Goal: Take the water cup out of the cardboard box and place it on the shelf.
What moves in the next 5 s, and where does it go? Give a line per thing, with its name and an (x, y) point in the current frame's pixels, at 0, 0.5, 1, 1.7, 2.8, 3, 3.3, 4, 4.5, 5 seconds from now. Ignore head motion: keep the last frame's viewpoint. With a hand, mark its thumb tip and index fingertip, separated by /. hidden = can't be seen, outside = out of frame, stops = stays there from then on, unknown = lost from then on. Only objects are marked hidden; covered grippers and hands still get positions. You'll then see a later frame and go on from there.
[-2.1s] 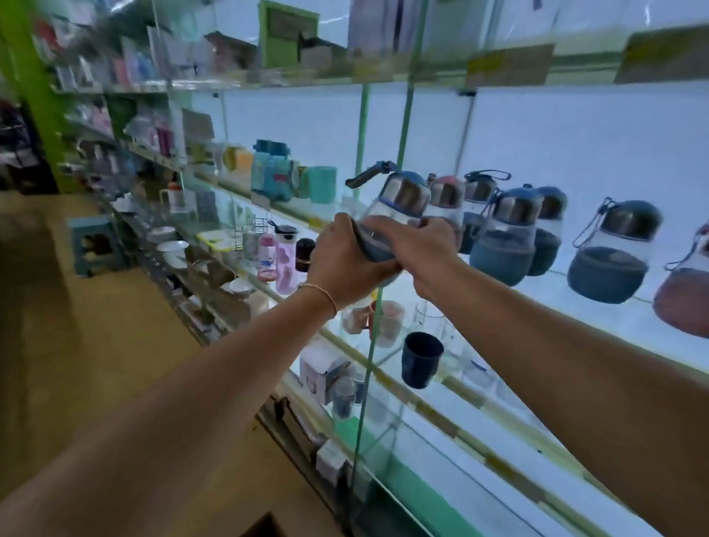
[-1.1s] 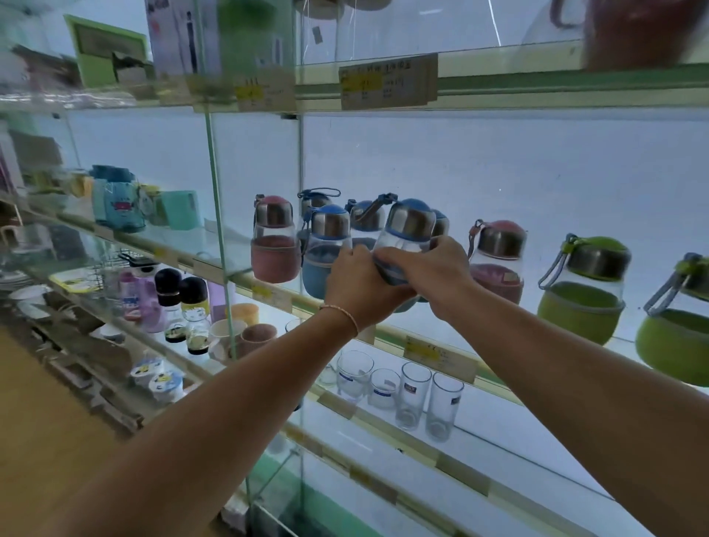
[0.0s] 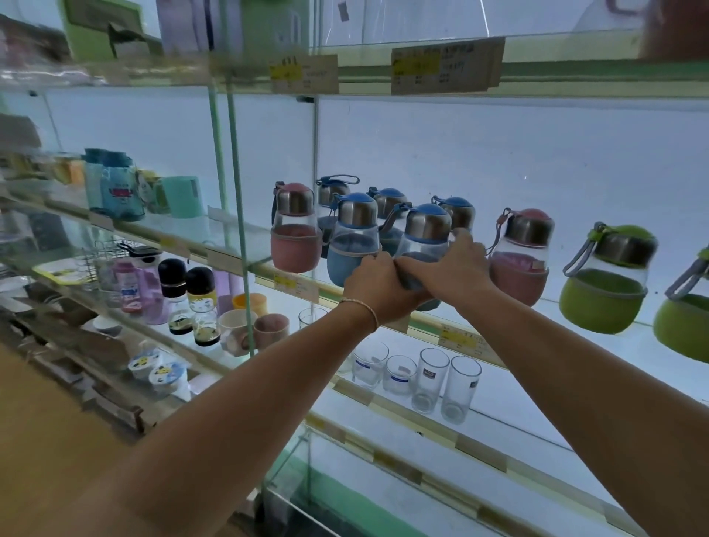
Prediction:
left hand: (445, 287)/(405, 280) (332, 268)/(311, 259) (110, 303)/(90, 292) outside outside outside outside outside outside outside
right hand: (397, 256)/(448, 235) (318, 235)/(365, 186) (123, 280)/(172, 233) (3, 522)/(48, 462) outside outside outside outside outside outside

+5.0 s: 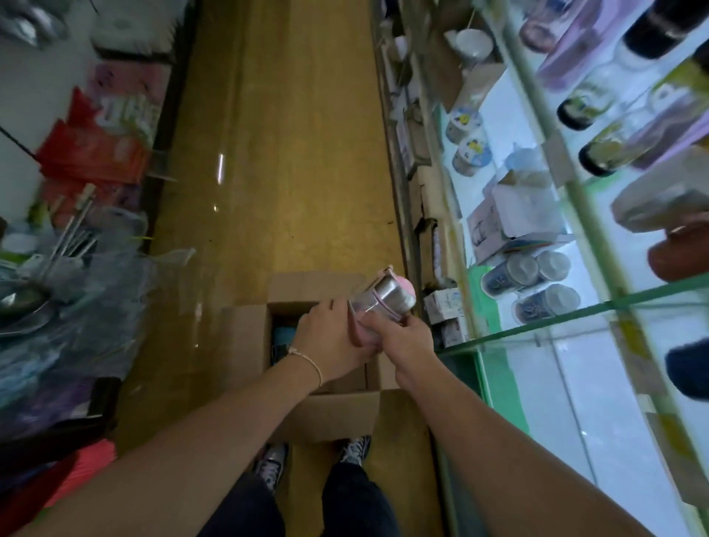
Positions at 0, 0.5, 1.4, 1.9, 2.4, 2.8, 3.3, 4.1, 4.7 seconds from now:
glass bottle with pink sleeve and lid: (377, 307) (473, 291) hidden hidden hidden hidden hidden hidden hidden
left hand: (384, 345)/(350, 312) (457, 351)/(411, 269) unknown
right hand: (357, 319)/(377, 311) (418, 295)/(457, 278) unknown

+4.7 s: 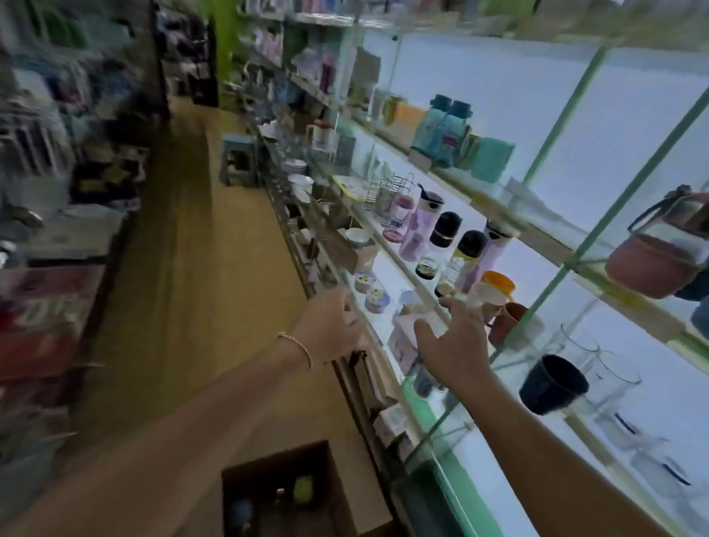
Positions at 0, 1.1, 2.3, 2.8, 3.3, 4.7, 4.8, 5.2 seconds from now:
glass bottle with blue sleeve and lid: (241, 517) (241, 517) (241, 517) (236, 529) (242, 528) (331, 426) (335, 420) (335, 407)
left hand: (361, 317)/(353, 297) (289, 422)/(280, 423) outside (246, 527)/(254, 504) (241, 529)/(250, 512) (343, 436)/(312, 441) (349, 429)/(315, 435) (351, 414)/(329, 424)
right hand: (420, 321)/(439, 300) (318, 398)/(324, 385) (290, 522)/(296, 512) outside outside (324, 424)/(325, 432) (327, 419)/(327, 425) (327, 400)/(331, 404)

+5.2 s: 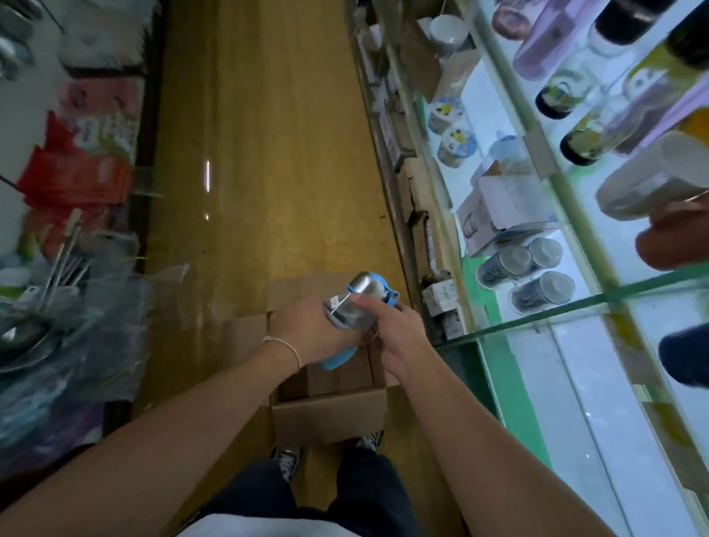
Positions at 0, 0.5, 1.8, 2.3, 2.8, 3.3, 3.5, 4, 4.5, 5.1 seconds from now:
glass bottle with blue sleeve and lid: (354, 314) (387, 308) hidden hidden hidden hidden hidden hidden hidden hidden
left hand: (376, 328)/(349, 327) (415, 343)/(371, 312) unknown
right hand: (345, 302)/(356, 301) (380, 287)/(403, 282) unknown

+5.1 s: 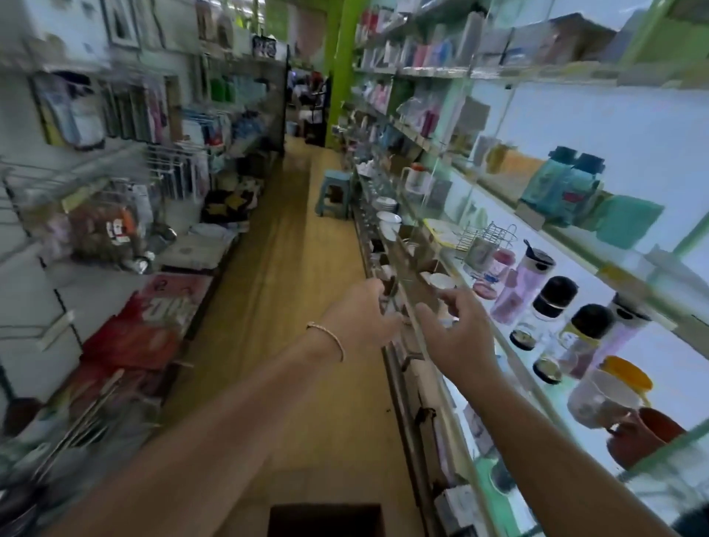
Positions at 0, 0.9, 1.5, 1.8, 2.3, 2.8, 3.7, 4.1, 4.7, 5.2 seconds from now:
glass bottle with green sleeve and lid: hidden outside outside outside outside outside (382, 492) (409, 463) (550, 428) outside
left hand: (405, 309)/(390, 293) (357, 493)/(342, 491) outside outside outside outside (396, 493)/(376, 491) (426, 469)/(396, 455) (579, 447)/(534, 409) outside
right hand: (421, 305)/(433, 295) (382, 500)/(389, 494) outside outside outside outside (375, 525)/(393, 515) (392, 498)/(419, 487) (508, 455)/(551, 463) outside

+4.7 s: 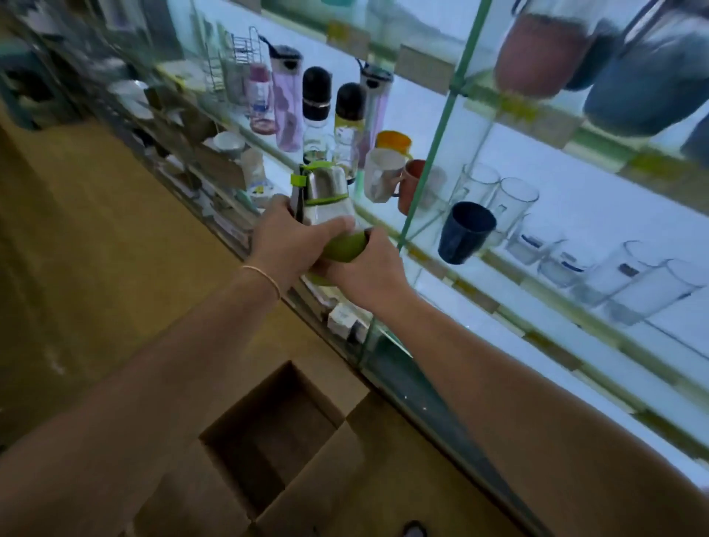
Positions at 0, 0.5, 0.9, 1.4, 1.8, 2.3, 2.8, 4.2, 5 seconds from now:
glass bottle with green sleeve and lid: (331, 216) (565, 121) outside hidden hidden outside outside outside outside
left hand: (353, 217)/(316, 209) (644, 115)/(536, 104) outside unknown
right hand: (307, 262)/(348, 245) (531, 164)/(566, 166) outside outside unknown

